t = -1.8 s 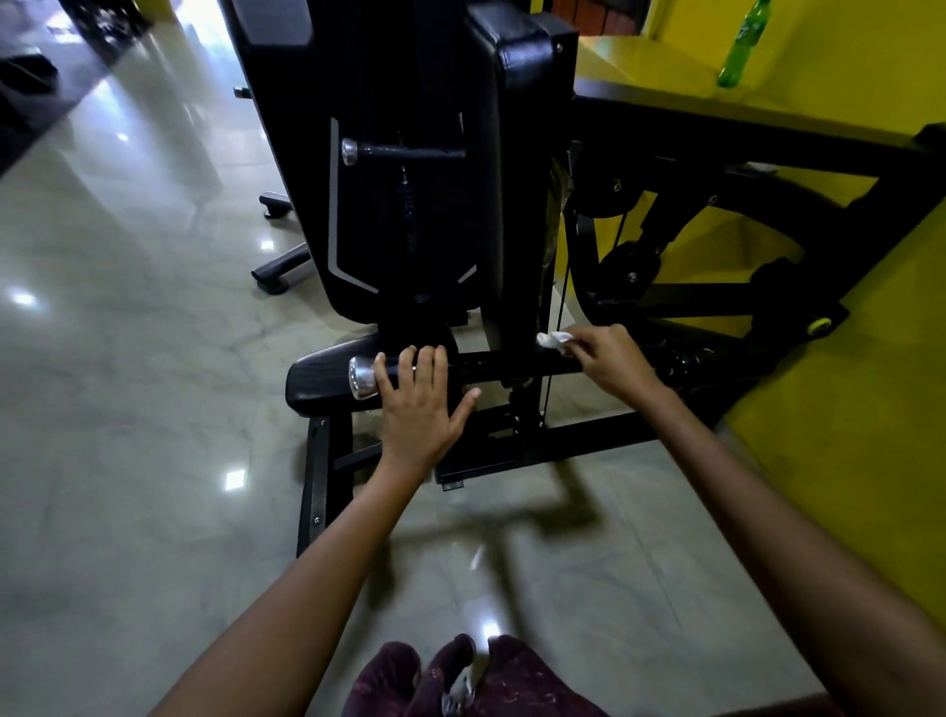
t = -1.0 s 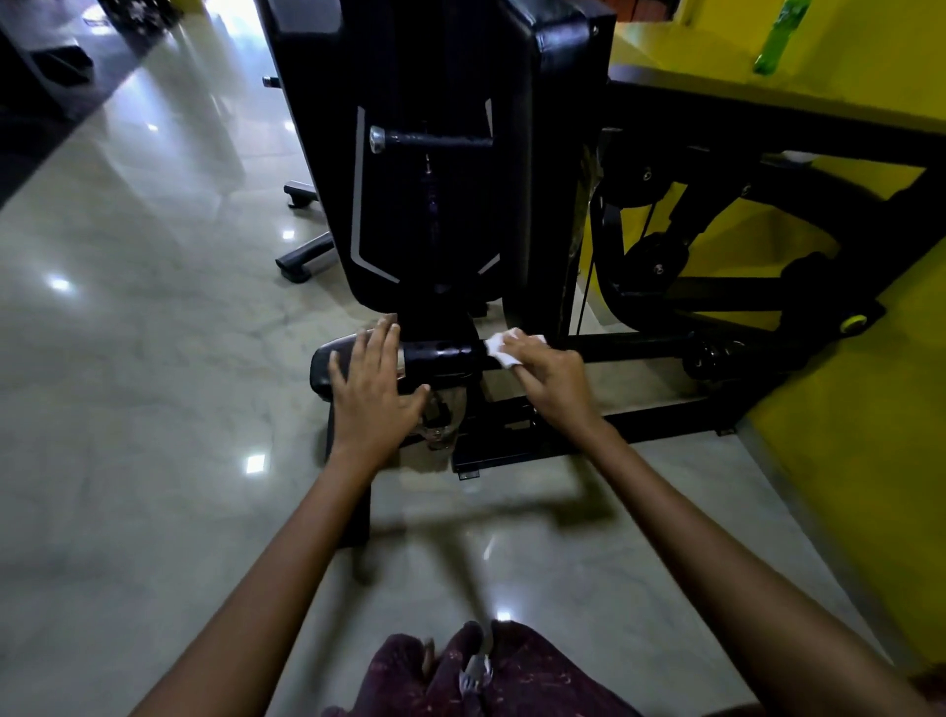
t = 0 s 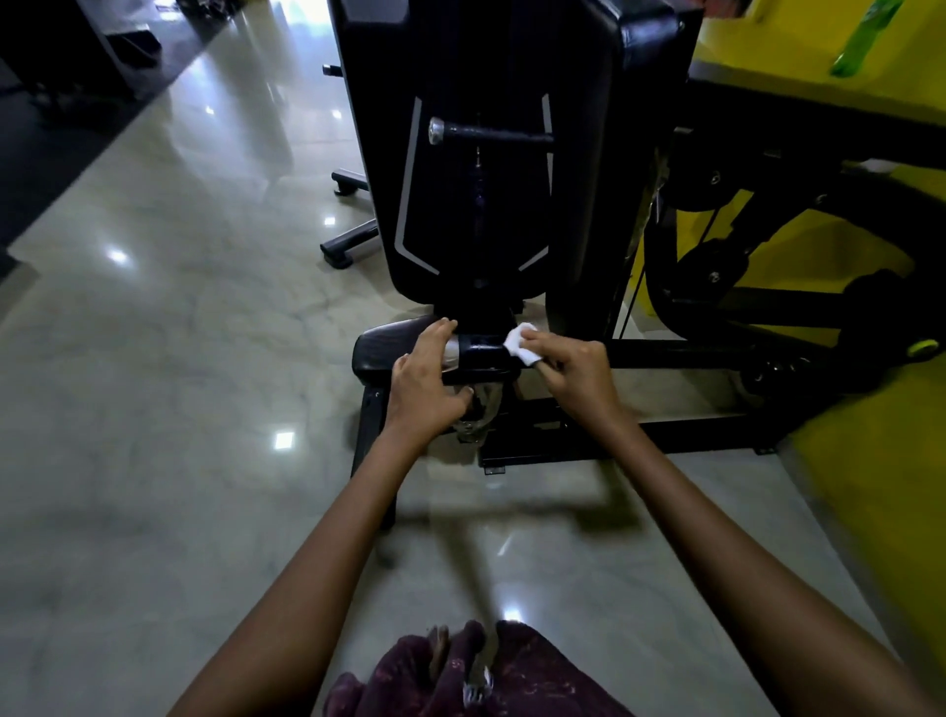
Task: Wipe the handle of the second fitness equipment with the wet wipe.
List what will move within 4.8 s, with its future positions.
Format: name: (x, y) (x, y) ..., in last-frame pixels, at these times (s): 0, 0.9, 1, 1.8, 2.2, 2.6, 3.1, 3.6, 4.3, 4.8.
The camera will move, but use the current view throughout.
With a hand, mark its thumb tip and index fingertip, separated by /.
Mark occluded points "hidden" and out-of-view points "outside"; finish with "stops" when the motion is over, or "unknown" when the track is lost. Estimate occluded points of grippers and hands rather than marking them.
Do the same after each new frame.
white wet wipe: (522, 343) (486, 338) (516, 333) (491, 341) (455, 352) (464, 338) (482, 348) (446, 346) (435, 339) (427, 318)
left hand: (467, 390)/(451, 321) (469, 381)/(446, 319) (470, 378)/(451, 323) (441, 286)/(449, 331) (430, 283)/(447, 332) (436, 289)/(454, 337) (420, 306)/(433, 344) (429, 291)/(430, 345) (453, 329)/(495, 340) (482, 340)/(517, 357)
right hand: (517, 357)/(513, 340) (499, 356)/(480, 344) (535, 340)/(520, 327) (499, 359)/(499, 336) (462, 373)/(463, 350) (448, 353)/(462, 341) (479, 355)/(486, 349) (438, 349)/(444, 343) (423, 344)/(439, 341) (403, 321)/(426, 326)

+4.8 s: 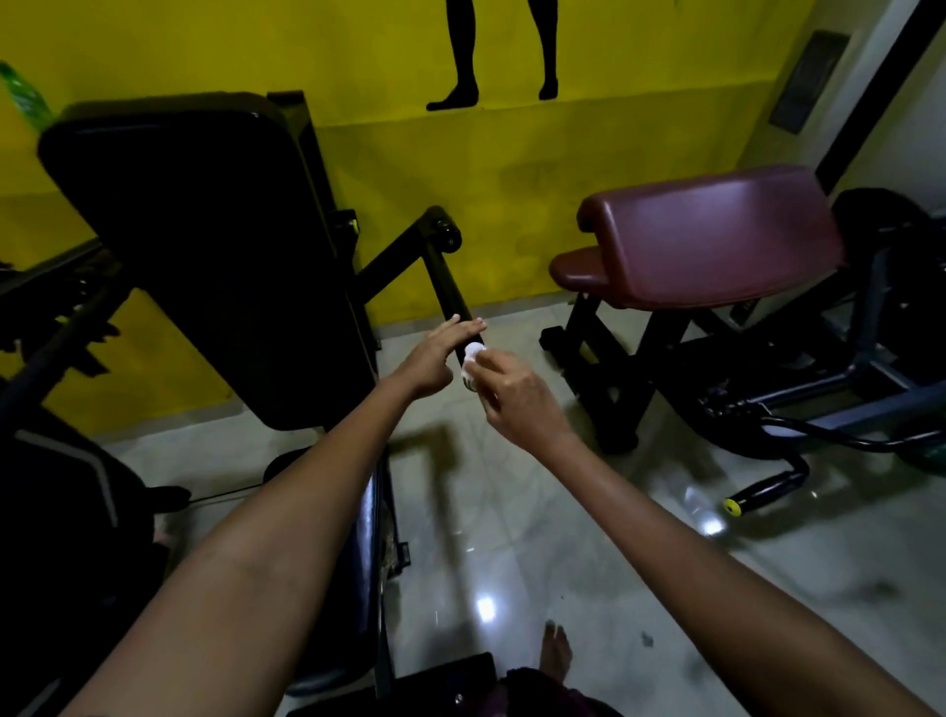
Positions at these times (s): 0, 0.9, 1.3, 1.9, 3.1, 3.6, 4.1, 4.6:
white wet wipe: (473, 359) (499, 363) (481, 384) (495, 375) (473, 357) (482, 398) (490, 352) (477, 352)
left hand: (442, 369)/(478, 324) (479, 336)/(482, 342) (474, 336)/(482, 342) (481, 329)/(486, 347) (472, 333)/(491, 344) (469, 329)/(491, 343) stops
right hand: (478, 380)/(467, 376) (494, 380)/(501, 362) (486, 383)/(489, 383) (495, 384)/(493, 377) (479, 368)/(472, 361) (490, 387)/(474, 379) (496, 360)/(495, 350) (484, 362)/(482, 349)

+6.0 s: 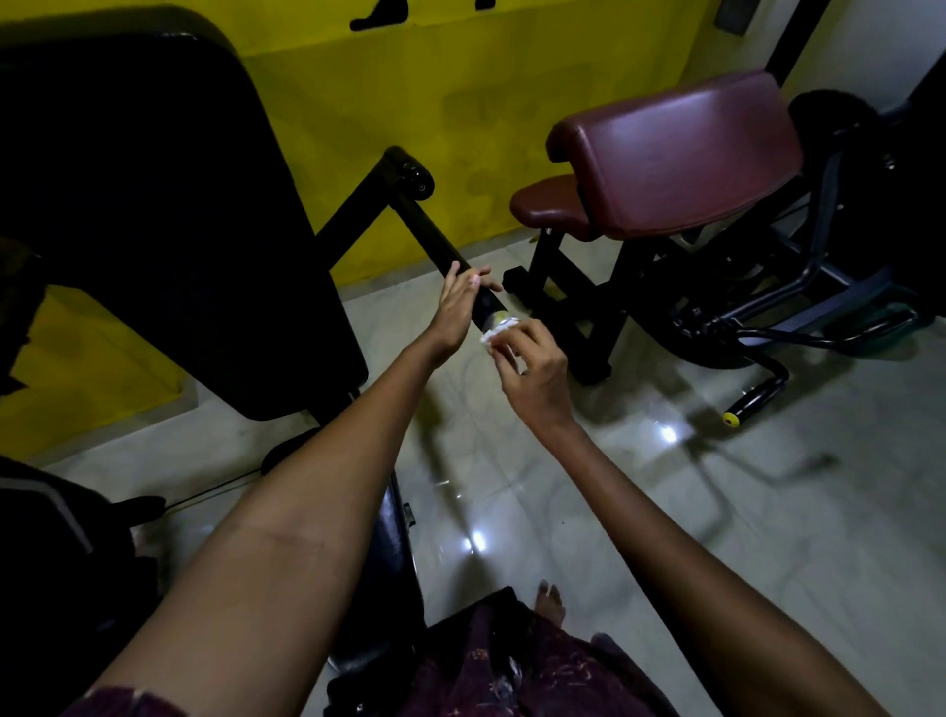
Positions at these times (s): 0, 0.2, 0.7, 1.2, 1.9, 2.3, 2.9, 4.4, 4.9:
white wet wipe: (500, 330) (499, 313) (480, 317) (521, 336) (461, 419) (373, 472) (117, 685) outside outside
left hand: (473, 282)/(498, 298) (473, 283)/(498, 297) (470, 282)/(498, 298) (471, 279)/(498, 297) (442, 392)/(442, 394) (352, 464)/(347, 469) outside/(79, 690) outside outside
right hand: (501, 342)/(499, 335) (501, 320)/(499, 319) (482, 343)/(485, 350) (515, 319)/(507, 320) (464, 412)/(453, 408) (362, 470)/(366, 463) (82, 683)/(85, 677) outside outside

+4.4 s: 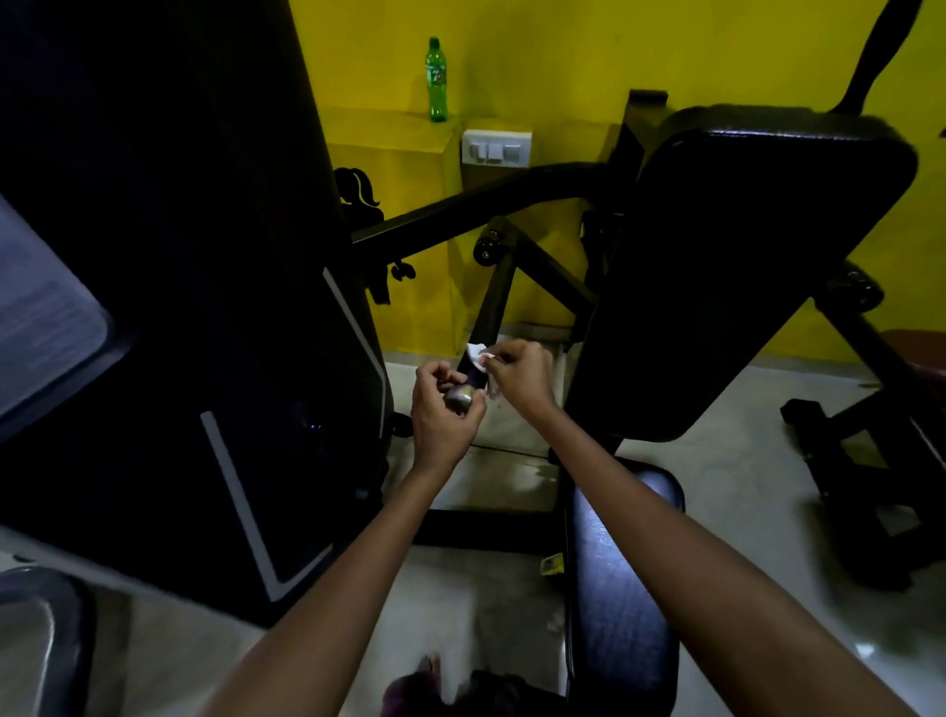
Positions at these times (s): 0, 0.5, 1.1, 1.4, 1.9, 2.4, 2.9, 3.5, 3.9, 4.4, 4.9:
white wet wipe: (477, 358) (478, 356) (466, 375) (464, 382) (466, 386) (455, 371) (463, 378) (448, 375) (456, 377) (474, 410) (466, 402)
left hand: (486, 391)/(455, 372) (486, 313)/(484, 296) (501, 326)/(515, 332) (495, 332)/(503, 339) (495, 337)/(495, 348) (492, 329)/(506, 339) stops
right hand: (484, 355)/(484, 358) (484, 362)/(481, 358) (481, 382)/(472, 369) (480, 394)/(467, 381) (476, 392)/(471, 381) (446, 389)/(451, 388) (457, 389)/(464, 381) (431, 381)/(440, 387) (452, 383)/(456, 376) (476, 403)/(484, 401) (462, 411)/(473, 408)

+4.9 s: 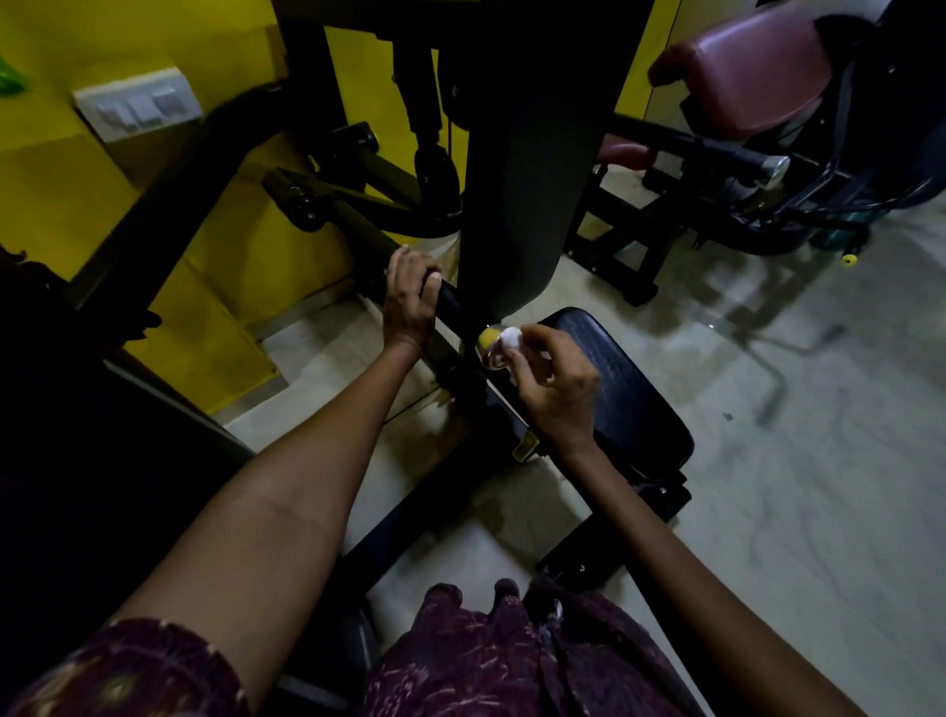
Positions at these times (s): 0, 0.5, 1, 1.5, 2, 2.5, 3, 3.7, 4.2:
white wet wipe: (511, 339) (510, 366) (506, 364) (531, 357) (509, 327) (492, 318) (497, 378) (497, 327) (514, 343)
right hand: (514, 349)/(524, 337) (508, 360)/(509, 356) (501, 369)/(499, 358) (523, 361)/(519, 354) (524, 330)/(515, 319) (492, 349)/(480, 339) (486, 371)/(475, 364) (480, 369)/(468, 366) (522, 330)/(514, 316)

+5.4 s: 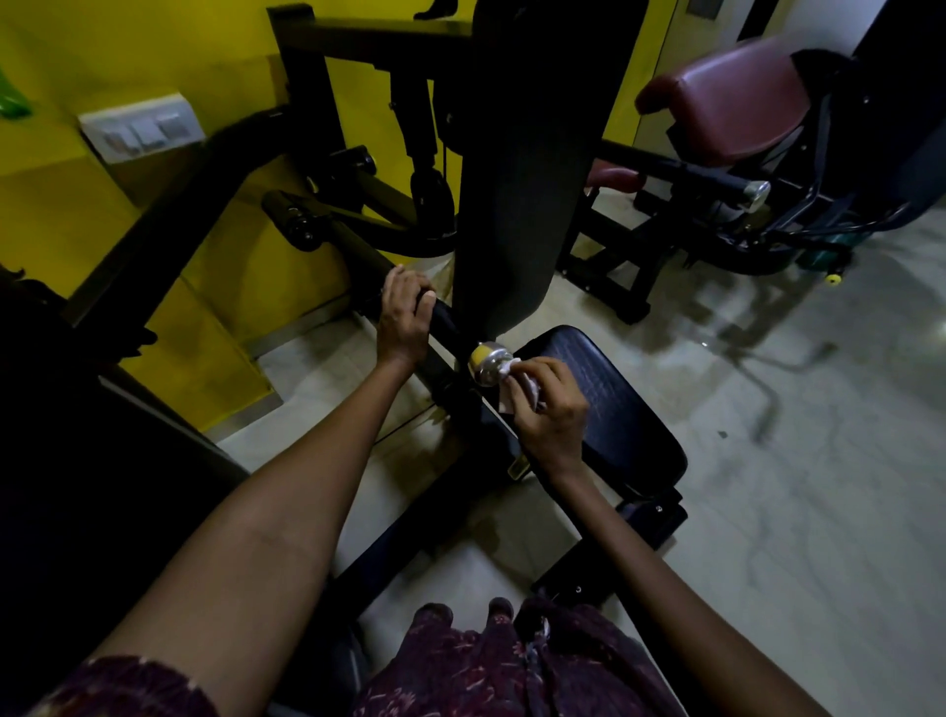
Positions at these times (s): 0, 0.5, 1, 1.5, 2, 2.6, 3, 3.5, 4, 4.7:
white wet wipe: (519, 380) (508, 383) (516, 385) (521, 377) (489, 353) (488, 338) (498, 388) (504, 390) (470, 347) hidden
left hand: (427, 289)/(431, 297) (428, 289)/(431, 298) (427, 289)/(431, 299) (427, 290)/(431, 298) (428, 290)/(430, 298) (427, 288)/(429, 298) (426, 289)/(429, 298) (426, 289)/(429, 297) (427, 289)/(431, 298) (410, 277)/(427, 277)
right hand: (513, 376)/(518, 369) (502, 375)/(507, 380) (503, 371)/(510, 375) (509, 369)/(511, 372) (487, 362)/(487, 352) (463, 372)/(459, 362) (513, 351)/(492, 357) (514, 349)/(490, 350) (474, 352)/(473, 367) (430, 315)/(438, 318)

